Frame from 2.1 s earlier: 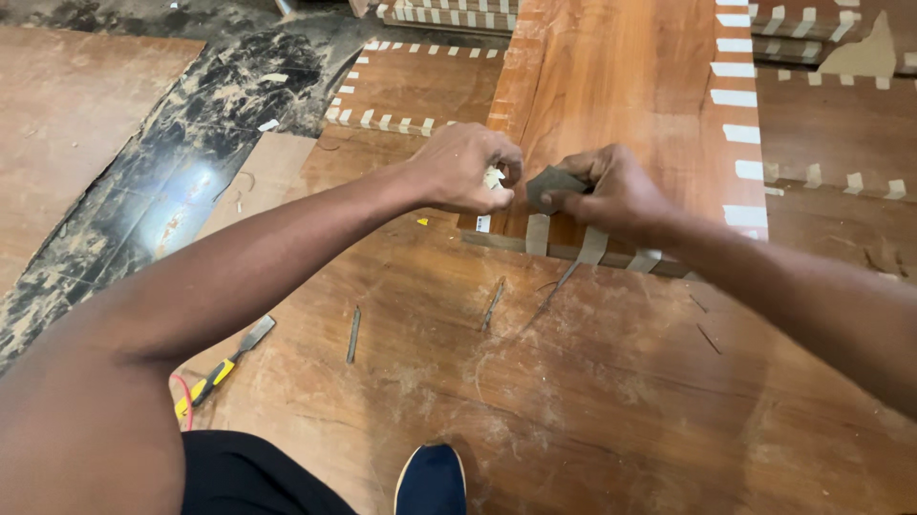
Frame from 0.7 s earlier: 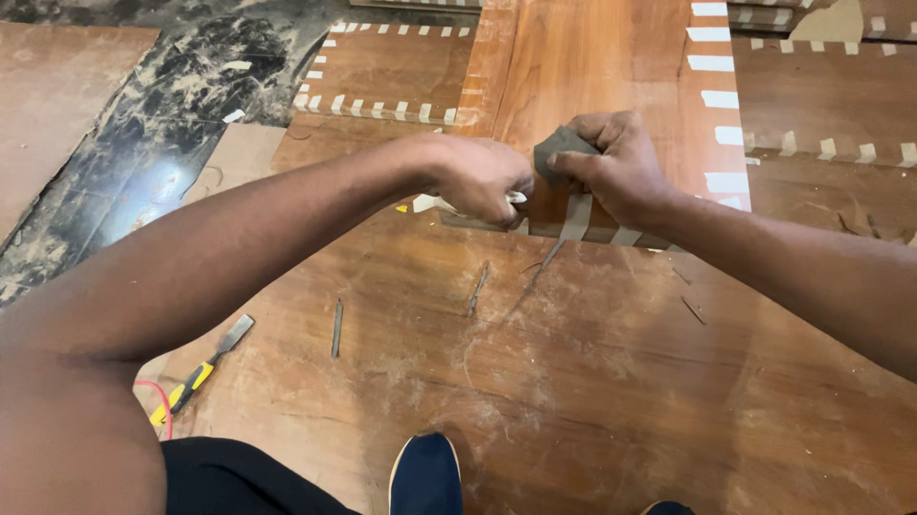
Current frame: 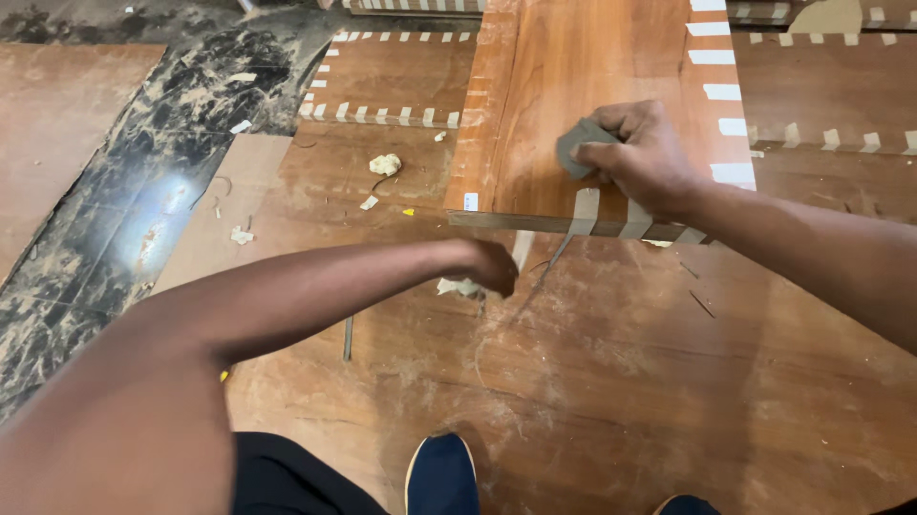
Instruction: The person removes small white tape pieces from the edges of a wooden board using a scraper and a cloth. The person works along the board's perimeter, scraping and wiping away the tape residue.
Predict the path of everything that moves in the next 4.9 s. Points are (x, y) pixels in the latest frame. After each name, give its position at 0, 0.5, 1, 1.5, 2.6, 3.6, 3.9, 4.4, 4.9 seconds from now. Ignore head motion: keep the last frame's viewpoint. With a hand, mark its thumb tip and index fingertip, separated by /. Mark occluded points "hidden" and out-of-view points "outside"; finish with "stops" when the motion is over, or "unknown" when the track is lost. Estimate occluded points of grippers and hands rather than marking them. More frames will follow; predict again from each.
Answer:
grey flat scraper blade: (582, 149) (598, 161) (604, 162) (617, 151) (659, 136) (654, 152) (651, 154) stops
crumpled wad of masking tape: (458, 286) (576, 234) (541, 185) (557, 182) hidden hidden (551, 297) (572, 253) (596, 203)
left hand: (506, 301)/(518, 280) (564, 243)/(561, 241) (552, 197)/(552, 174) (569, 191)/(575, 178) (581, 333)/(601, 302) (534, 338)/(530, 335) (621, 358)/(606, 342) (613, 337)/(607, 333) (608, 208)/(589, 197)
right hand: (585, 157)/(582, 162) (598, 174)/(597, 176) (598, 170)/(599, 173) (618, 154)/(615, 154) (655, 136)/(656, 137) (659, 157)/(652, 165) (652, 163)/(643, 159) (649, 167)/(643, 165) (657, 156)/(648, 151)

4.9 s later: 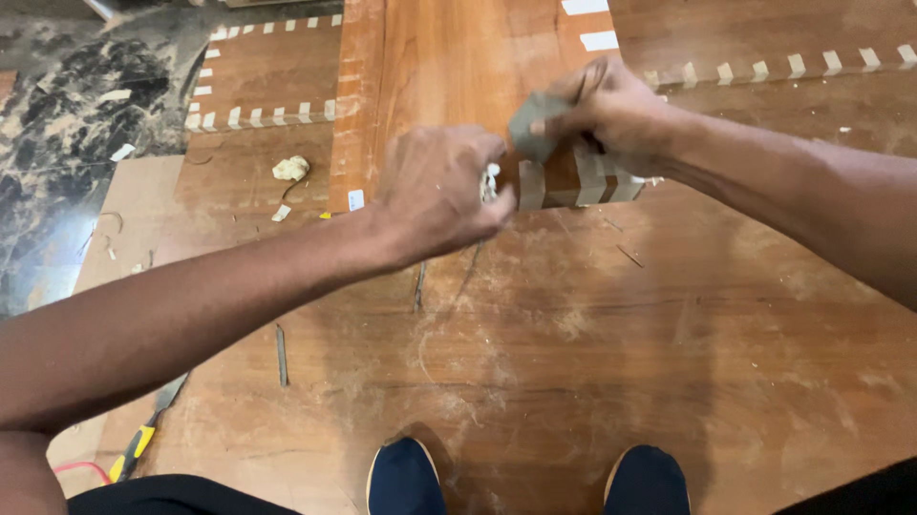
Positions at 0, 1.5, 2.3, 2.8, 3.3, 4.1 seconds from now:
grey flat scraper blade: (537, 124) hidden (668, 168) (585, 159) (598, 119) (622, 47)
crumpled wad of masking tape: (490, 182) hidden hidden hidden (509, 125) (439, 106)
left hand: (502, 185)/(482, 177) (516, 146)/(511, 148) (525, 281)/(508, 267) (498, 319)/(494, 315) (562, 106)/(528, 115) (466, 73)/(447, 62)
right hand: (540, 120)/(531, 117) (700, 53)/(707, 68) (659, 172)/(653, 172) (584, 159)/(589, 156) outside (624, 31)/(630, 36)

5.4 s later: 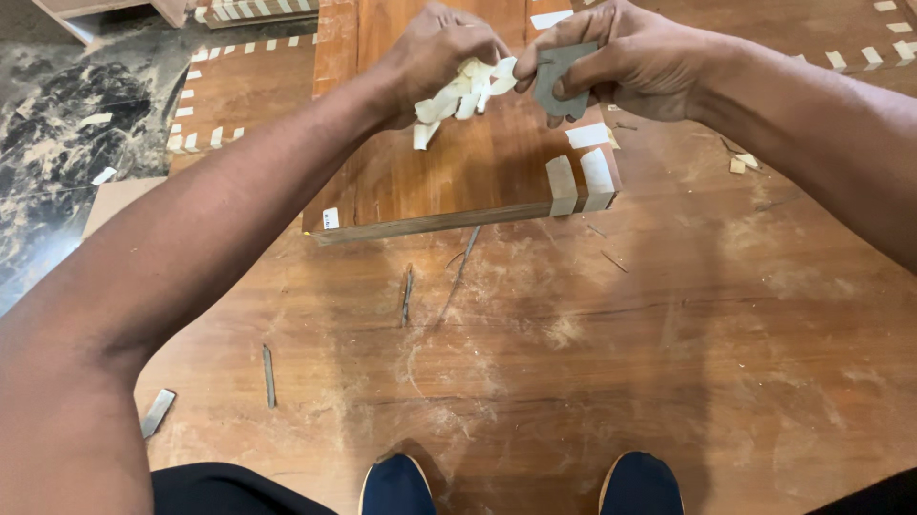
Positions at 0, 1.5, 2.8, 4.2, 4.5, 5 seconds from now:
grey flat scraper blade: (563, 79) (568, 121) (588, 85) (599, 76) (598, 76) (586, 111)
crumpled wad of masking tape: (461, 94) hidden (491, 177) hidden hidden hidden
left hand: (488, 52)/(502, 72) (523, 231)/(507, 182) (534, 179)/(522, 171) (568, 293)/(549, 283) (518, 298)/(535, 233) (536, 308)/(541, 306)
right hand: (566, 91)/(534, 75) (562, 127)/(580, 125) (583, 77)/(592, 78) (595, 69)/(600, 75) (591, 70)/(595, 76) (585, 118)/(585, 109)

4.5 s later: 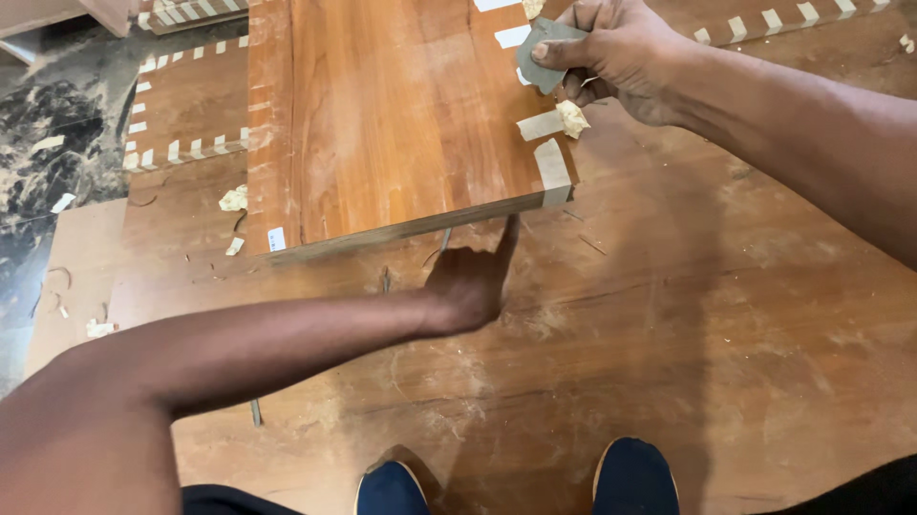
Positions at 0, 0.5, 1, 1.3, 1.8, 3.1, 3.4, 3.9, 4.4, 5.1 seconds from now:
grey flat scraper blade: (546, 56) (536, 94) (542, 96) (542, 109) (542, 111) (557, 69) (556, 74) (568, 16) outside (514, 5)
long wooden board with taped edges: (394, 86) (394, 86) (394, 86) (394, 86) (394, 86) (394, 86) (394, 86) (394, 86) outside outside
left hand: (488, 290)/(501, 222) (500, 302)/(504, 299) (527, 205)/(496, 151) (513, 218)/(477, 173) (515, 222)/(482, 171) (501, 289)/(531, 209) (532, 305)/(532, 274) (557, 221)/(596, 128) (598, 160)/(517, 126) (394, 229)/(351, 112)
right hand: (537, 49)/(543, 55) (534, 101)/(535, 91) (531, 104)/(526, 91) (534, 117)/(529, 106) (537, 117)/(529, 105) (551, 60)/(549, 67) (554, 60)/(552, 65) outside/(569, 14) outside outside/(513, 7)

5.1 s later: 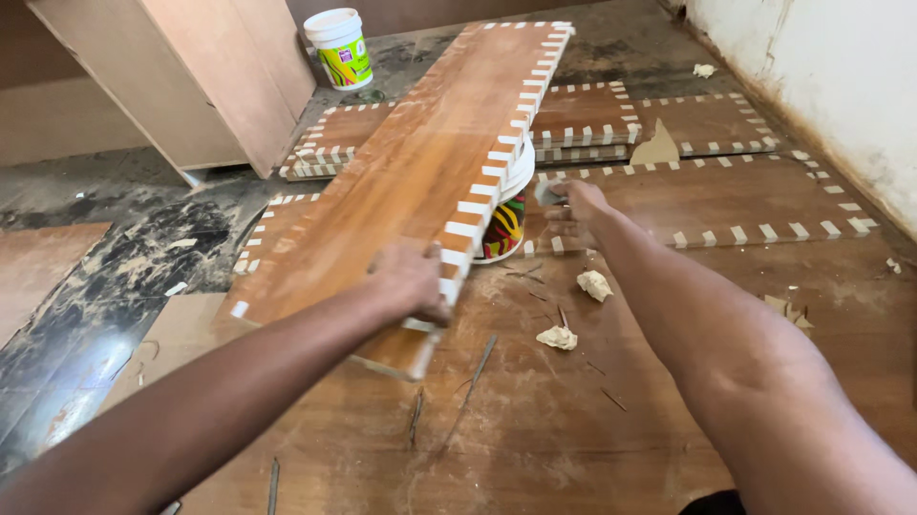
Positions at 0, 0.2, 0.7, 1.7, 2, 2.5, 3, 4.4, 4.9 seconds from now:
grey flat scraper blade: (549, 190) (525, 198) hidden hidden hidden hidden hidden hidden (290, 162)
crumpled wad of masking tape: hidden hidden (241, 259) (316, 179) (343, 195) (318, 170) (327, 167) hidden hidden
long wooden board with taped edges: (437, 150) (427, 155) (423, 149) (437, 122) (484, 125) (461, 116) (483, 128) (434, 134) (362, 143)
left hand: (444, 325)/(428, 242) (376, 338)/(388, 243) (293, 282)/(321, 219) (359, 186)/(364, 152) (389, 196)/(389, 166) (372, 206)/(367, 144) (371, 207)/(379, 148) (218, 175)/(201, 156) (139, 178)/(136, 174)
right hand: (556, 186)/(549, 192) (531, 191)/(525, 197) (520, 190)/(518, 195) (600, 120)/(607, 136) (576, 114)/(579, 131) (542, 106)/(540, 113) (562, 131)/(567, 140) (358, 145)/(354, 143) (281, 162)/(284, 161)

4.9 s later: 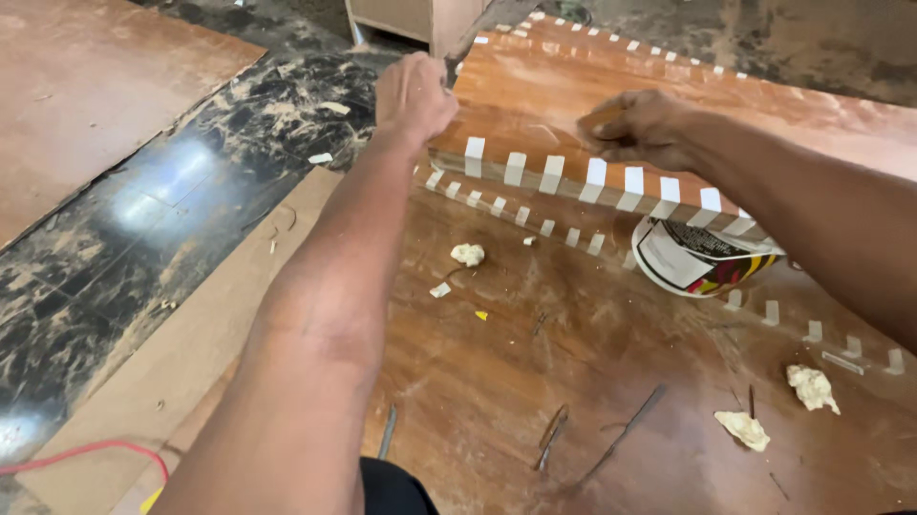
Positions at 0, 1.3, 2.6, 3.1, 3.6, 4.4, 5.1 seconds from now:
grey flat scraper blade: (602, 126) (531, 106) (518, 106) (532, 108) (527, 112) (564, 102) (590, 113)
crumpled wad of masking tape: hidden (477, 116) (476, 117) (476, 117) (476, 120) (473, 134) (470, 146)
long wooden board with taped edges: (709, 136) (673, 106) stops
left hand: (441, 89)/(439, 83) (508, 155)/(481, 109) (506, 155)/(484, 110) (505, 156)/(483, 112) (500, 155)/(487, 119) (495, 141)/(496, 133) (486, 138)/(482, 142)
right hand: (595, 123)/(592, 121) (532, 111)/(526, 107) (515, 113)/(509, 106) (532, 116)/(526, 110) (526, 117)/(522, 103) (561, 100)/(560, 101) (587, 114)/(584, 114)

